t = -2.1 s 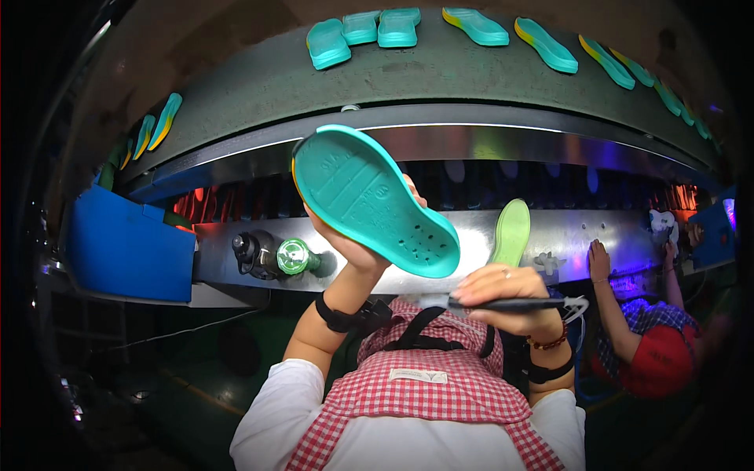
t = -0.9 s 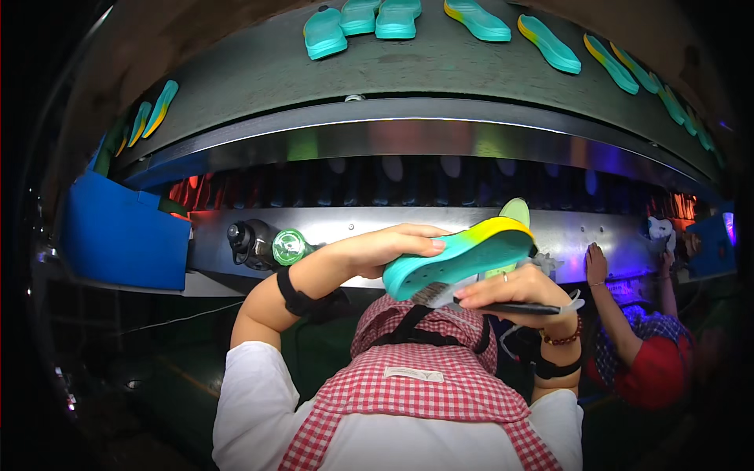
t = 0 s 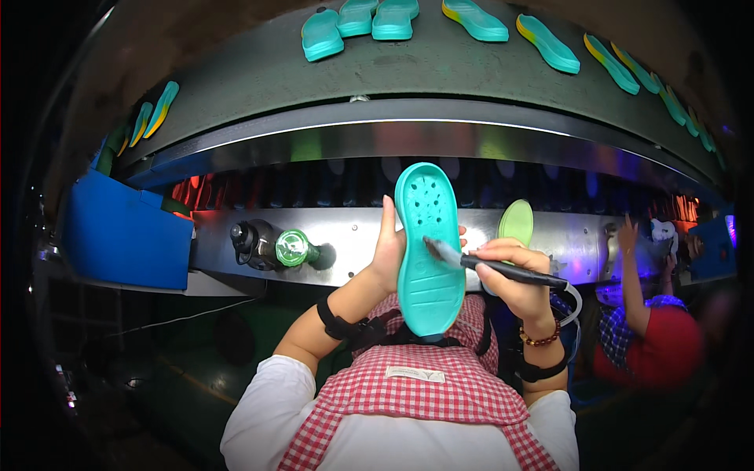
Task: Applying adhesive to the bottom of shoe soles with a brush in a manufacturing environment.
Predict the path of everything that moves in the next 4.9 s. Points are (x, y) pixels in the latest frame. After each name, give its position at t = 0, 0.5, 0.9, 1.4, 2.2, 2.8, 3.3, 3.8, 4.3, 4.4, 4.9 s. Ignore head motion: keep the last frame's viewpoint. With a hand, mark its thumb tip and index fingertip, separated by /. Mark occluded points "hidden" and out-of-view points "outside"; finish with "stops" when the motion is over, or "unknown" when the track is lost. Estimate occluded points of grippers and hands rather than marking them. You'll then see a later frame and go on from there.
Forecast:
black-handled adhesive brush: (492, 266) (473, 297) (500, 305) (482, 297) (484, 318) (490, 316) (472, 292) (489, 241) (466, 269) (491, 244) (490, 241)
teal and yellow shoe sole: (429, 250) (430, 226) (402, 208) (427, 193) (485, 252) (463, 285) (447, 251) (425, 236) (324, 222) (261, 166) hidden
left hand: (389, 196)/(460, 208) (355, 193)/(443, 192) (317, 184)/(406, 155) (373, 203)/(437, 187) (427, 216)/(464, 226) (434, 258)/(451, 261) (410, 230)/(440, 235) (400, 229)/(429, 231) (339, 218)/(375, 213) (254, 170)/(305, 151) (287, 72)/(265, 57)
right hand: (480, 271)/(480, 255) (456, 301)/(453, 286) (483, 316)/(478, 299) (476, 307)/(474, 291) (473, 329)/(466, 320) (492, 322)/(473, 316) (468, 302)/(456, 286) (482, 240)/(480, 228) (479, 278)/(467, 263) (515, 253)/(502, 235) (506, 251)/(498, 231)

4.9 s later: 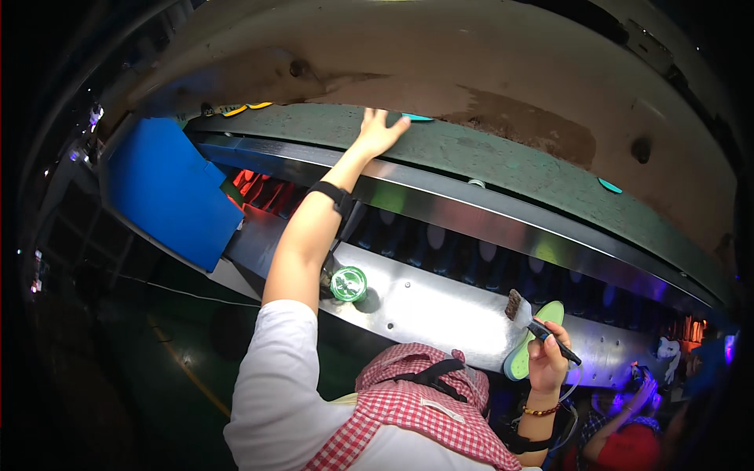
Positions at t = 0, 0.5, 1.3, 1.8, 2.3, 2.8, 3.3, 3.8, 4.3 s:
black-handled adhesive brush: (541, 330) (541, 334) (520, 313) (497, 340) (514, 352) (521, 366) (526, 353) (520, 362) (522, 372)
teal and yellow shoe sole: (416, 117) (418, 133) (467, 310) (479, 299) (493, 315) (482, 281) (474, 262) (524, 271) (519, 333)
left hand: (410, 123)/(391, 98) (419, 153)/(407, 141) (431, 283)/(482, 290) (448, 274)/(489, 282) (463, 273)/(512, 287) (429, 251)/(501, 256) (407, 237)/(483, 230) (465, 276)/(500, 282) (495, 316)/(508, 325)
right hand: (551, 341)/(549, 323) (542, 342)/(546, 325) (520, 318)/(519, 304) (489, 337)/(491, 328) (498, 356)/(497, 343) (505, 371)/(508, 361) (513, 361)/(515, 348) (507, 370)/(506, 355) (519, 382)/(509, 372)

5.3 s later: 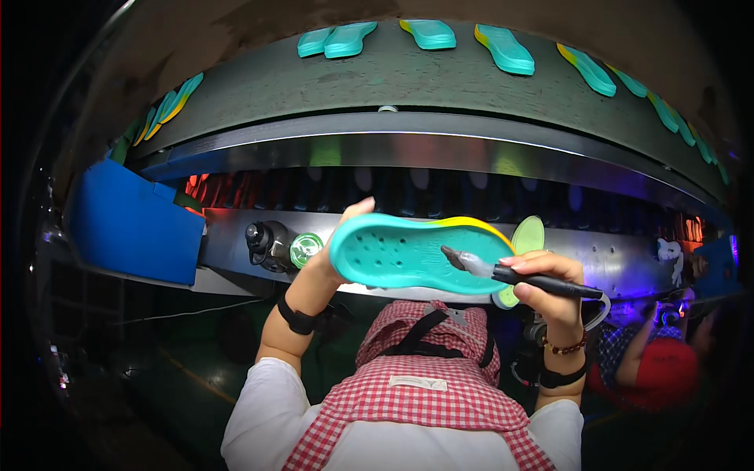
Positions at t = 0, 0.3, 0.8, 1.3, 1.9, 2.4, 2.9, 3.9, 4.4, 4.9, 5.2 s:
black-handled adhesive brush: (518, 277) (483, 266) (462, 323) (488, 269) (498, 285) (478, 281) (486, 297) (503, 315) (497, 298) (484, 266) (492, 245)
teal and yellow shoe sole: (422, 253) (420, 257) (411, 247) (426, 254) (387, 212) (437, 196) (455, 179) (462, 275) (452, 260) (447, 240) (433, 239)
left hand: (359, 206)/(391, 227) (376, 208)/(443, 217) (355, 209)/(428, 214) (359, 205)/(449, 211) (291, 208)/(377, 161) (370, 211)/(439, 192) (391, 204)/(433, 181) (449, 259)/(463, 263) (433, 245)/(455, 247) (414, 228)/(445, 235) (404, 233)/(433, 234)
right hand: (514, 294)/(512, 274) (472, 272)/(469, 256) (454, 323)/(448, 312) (467, 289)/(464, 272) (487, 301)/(483, 286) (478, 295)/(472, 276) (479, 306)/(474, 290) (502, 318)/(485, 313) (488, 309)/(478, 294) (477, 265)/(470, 259) (484, 240)/(483, 232)

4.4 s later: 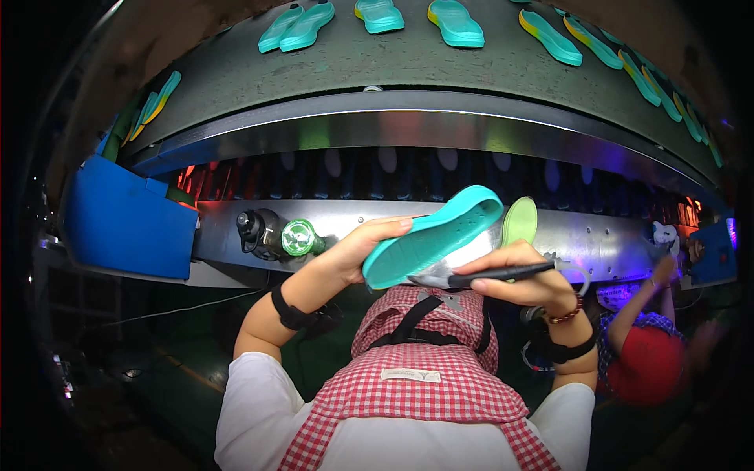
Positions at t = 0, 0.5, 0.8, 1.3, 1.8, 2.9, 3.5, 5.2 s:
black-handled adhesive brush: (481, 276) (467, 244) (475, 222) (446, 239) (457, 213) (523, 231) (521, 196) (483, 232)
teal and yellow shoe sole: (434, 238) (428, 219) (413, 218) (336, 215) hidden hidden hidden (176, 85)
teal and yellow shoe sole: (279, 28) (279, 28) (279, 28) (279, 28) hidden hidden (373, 107) (391, 177)
left hand: (413, 224)/(437, 225) (394, 208)/(427, 213) (385, 213)/(416, 213) (317, 216)/(352, 211) (184, 99)/(206, 93) (358, 72)/(349, 69) (356, 179)/(359, 152) (337, 175)/(414, 156)
right hand: (473, 288)/(461, 272) (459, 243)/(452, 236) (466, 217)/(465, 209) (457, 230)/(443, 228) (479, 207)/(464, 201) (529, 234)/(522, 220) (524, 197)/(519, 182) (460, 259)/(456, 243)

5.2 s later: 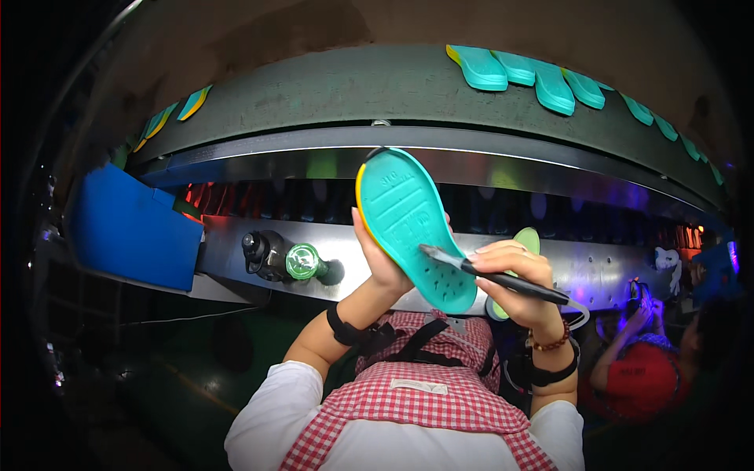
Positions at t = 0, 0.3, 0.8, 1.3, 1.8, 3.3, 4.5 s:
black-handled adhesive brush: (492, 276) (484, 292) (488, 277) (474, 307) (494, 304) (488, 294) (466, 308)
teal and yellow shoe sole: (412, 230) (384, 210) (395, 199) (477, 230) (457, 269) (402, 234) (430, 193)
left hand: (352, 209)/(429, 195) (312, 208)/(397, 174) (322, 188)/(403, 163) (416, 229)/(448, 235) (418, 252)/(445, 265) (337, 207)/(408, 184) (372, 212)/(413, 195)
right hand: (469, 300)/(466, 286) (469, 302)/(466, 288) (481, 287)/(478, 272) (464, 318)/(454, 306) (491, 313)/(480, 307) (472, 301)/(468, 282) (450, 320)/(446, 307)

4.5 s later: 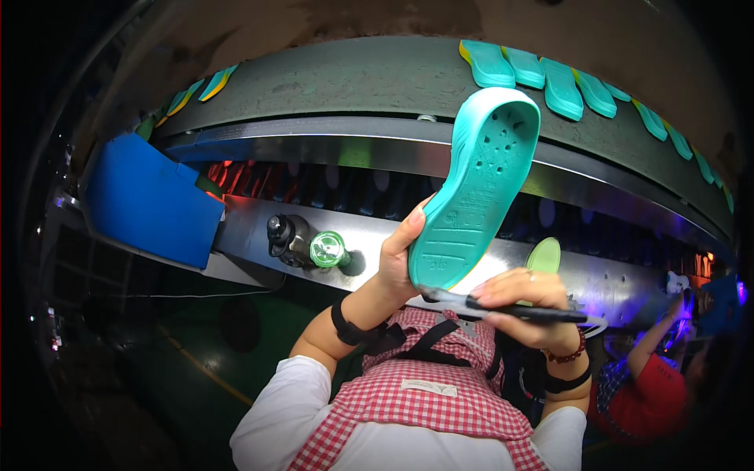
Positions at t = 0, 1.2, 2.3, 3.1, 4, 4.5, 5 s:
black-handled adhesive brush: (501, 309) (523, 301) (485, 281) (533, 277) (541, 264) (517, 248) (504, 288)
teal and yellow shoe sole: (474, 192) (463, 273) (444, 259) hidden (235, 82) stops
teal and yellow shoe sole: (487, 64) (487, 64) (487, 64) hidden (406, 167) (468, 270) (462, 260)
left hand: (419, 205)/(457, 193) (443, 255)/(459, 260) (426, 248)/(450, 253) (398, 63)/(395, 58) (361, 221)/(386, 199) (423, 231)/(485, 243) (414, 219)/(475, 229)
right hand: (484, 319)/(483, 306) (511, 314)/(502, 303) (479, 277)/(479, 264) (532, 286)/(531, 265) (543, 269)/(539, 252) (505, 248)/(504, 234) (493, 295)/(494, 278)

